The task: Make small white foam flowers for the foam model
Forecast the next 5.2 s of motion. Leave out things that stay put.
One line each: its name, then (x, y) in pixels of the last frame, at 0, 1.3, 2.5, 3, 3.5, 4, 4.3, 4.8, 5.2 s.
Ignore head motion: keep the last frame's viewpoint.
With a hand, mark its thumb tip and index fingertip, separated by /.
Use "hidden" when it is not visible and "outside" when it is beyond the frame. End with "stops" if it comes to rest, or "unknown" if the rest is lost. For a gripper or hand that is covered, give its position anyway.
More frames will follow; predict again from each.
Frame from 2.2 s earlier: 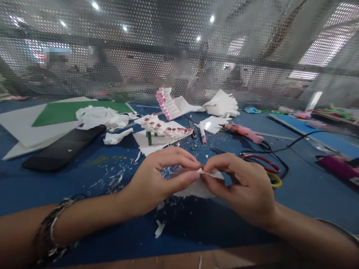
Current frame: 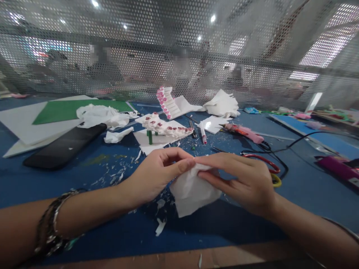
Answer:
thin white foam piece: (194, 189) (190, 182) (192, 151) (184, 146) (188, 140) (190, 139) (190, 139) (181, 132) (180, 131)
left hand: (198, 161)/(194, 172) (196, 164)/(193, 170) (193, 132)/(194, 136) (187, 129)/(188, 128) (185, 124)/(189, 125) (188, 130)/(194, 126) (188, 126)/(186, 126) (180, 118)/(173, 122) (186, 121)/(178, 125)
right hand: (201, 173)/(195, 169) (201, 166)/(199, 169) (199, 131)/(200, 137) (192, 130)/(194, 132) (195, 126)/(190, 133) (195, 127)/(189, 131) (195, 123)/(191, 122) (186, 131)/(181, 120) (190, 125)/(184, 123)

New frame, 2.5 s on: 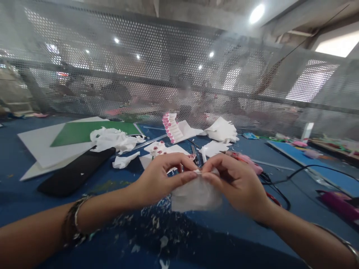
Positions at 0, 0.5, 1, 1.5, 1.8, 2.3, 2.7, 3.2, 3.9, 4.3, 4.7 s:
thin white foam piece: (196, 191) (190, 186) (193, 180) (196, 181) (195, 180) (187, 170) (186, 170) (188, 174) (185, 173) (189, 173) (192, 171)
left hand: (198, 173)/(198, 176) (193, 170)/(193, 169) (191, 164)/(194, 166) (193, 171)/(199, 169) (193, 167)/(191, 166) (186, 157)/(179, 158) (191, 161)/(185, 163) (189, 162)/(185, 165) (189, 164)/(186, 165) (189, 166)/(188, 165) (193, 168)/(191, 167)
right hand: (202, 172)/(204, 177) (197, 171)/(198, 172) (200, 168)/(195, 175) (199, 169)/(194, 173) (199, 164)/(196, 165) (191, 169)/(188, 161) (194, 164)/(190, 163) (194, 163)/(192, 165) (194, 165)/(190, 167) (193, 164)/(196, 166) (193, 163)/(193, 164)

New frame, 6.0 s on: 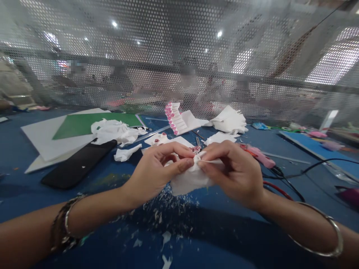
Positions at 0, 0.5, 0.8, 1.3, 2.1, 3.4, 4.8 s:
thin white foam piece: (192, 176) (196, 173) (198, 170) (198, 168) (196, 174) (201, 193) (196, 182)
left hand: (193, 160)/(194, 162) (196, 168)/(198, 164) (195, 167)/(202, 164) (193, 168)/(196, 167) (193, 159)/(189, 157) (204, 173)/(195, 170) (198, 168)/(202, 166)
right hand: (201, 164)/(205, 168) (201, 167)/(202, 167) (201, 169)/(200, 166) (202, 171)/(203, 166) (206, 164)/(204, 165) (203, 170)/(214, 175) (202, 169)/(204, 181)

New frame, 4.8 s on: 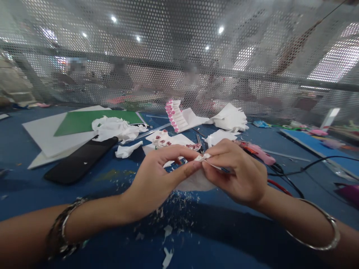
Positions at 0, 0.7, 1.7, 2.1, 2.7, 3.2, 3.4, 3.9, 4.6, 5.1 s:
thin white foam piece: (197, 177) (199, 165) (196, 174) (190, 176) (193, 170) (196, 172) (196, 171) (193, 168) (195, 169) (194, 172)
left hand: (199, 163)/(203, 162) (195, 152)/(197, 153) (196, 154)/(190, 158) (195, 153)/(190, 158) (194, 155)/(190, 159) (196, 158)/(191, 160) (196, 158)/(190, 161) (196, 157)/(190, 160) (192, 156)/(199, 157) (196, 161)/(200, 161)
right hand: (203, 164)/(205, 175) (206, 149)/(207, 143) (200, 160)/(191, 159) (196, 168)/(194, 166) (198, 161)/(193, 158) (203, 157)/(199, 161) (205, 158)/(197, 158) (203, 159)/(198, 159) (199, 158)/(200, 159) (199, 160)/(200, 163)

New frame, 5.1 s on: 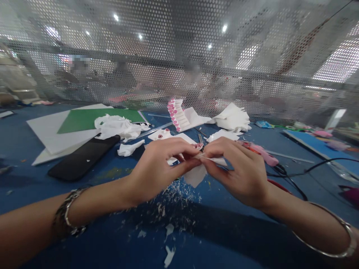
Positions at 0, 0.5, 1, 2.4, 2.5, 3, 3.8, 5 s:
thin white foam piece: (197, 171) (202, 171) (203, 178) (207, 173) (206, 173) (207, 174) (197, 168) (196, 175)
left hand: (200, 160)/(203, 160) (197, 161)/(206, 162) (200, 173)/(211, 179) (201, 166)/(210, 162) (199, 163)/(208, 160) (202, 159)/(205, 162) (194, 152)/(188, 154) (195, 157)/(189, 160)
right hand: (202, 160)/(204, 163) (210, 158)/(212, 161) (213, 171)/(216, 171) (211, 177)/(212, 182) (211, 175)/(211, 180) (214, 154)/(218, 161) (200, 166)/(194, 160) (201, 164)/(193, 159)

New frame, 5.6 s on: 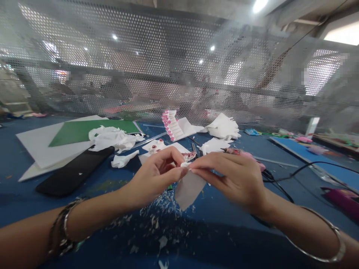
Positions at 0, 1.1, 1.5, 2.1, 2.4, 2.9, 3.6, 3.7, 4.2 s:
thin white foam piece: (189, 187) (188, 184) (187, 172) (187, 174) (186, 176) (194, 185) (195, 181) (195, 182) (193, 178)
left hand: (188, 167)/(180, 170) (187, 168)/(183, 171) (182, 164)/(180, 169) (181, 161)/(180, 167) (184, 163)/(181, 168) (188, 178)/(188, 179) (193, 173)/(197, 171) (193, 174)/(200, 173) (189, 179)/(198, 179)
right hand: (195, 172)/(189, 171) (193, 173)/(192, 173) (192, 163)/(188, 166) (190, 164)/(183, 161) (193, 165)/(187, 163) (197, 174)/(200, 178) (199, 175)/(201, 180) (199, 177)/(202, 183) (196, 181)/(196, 187)

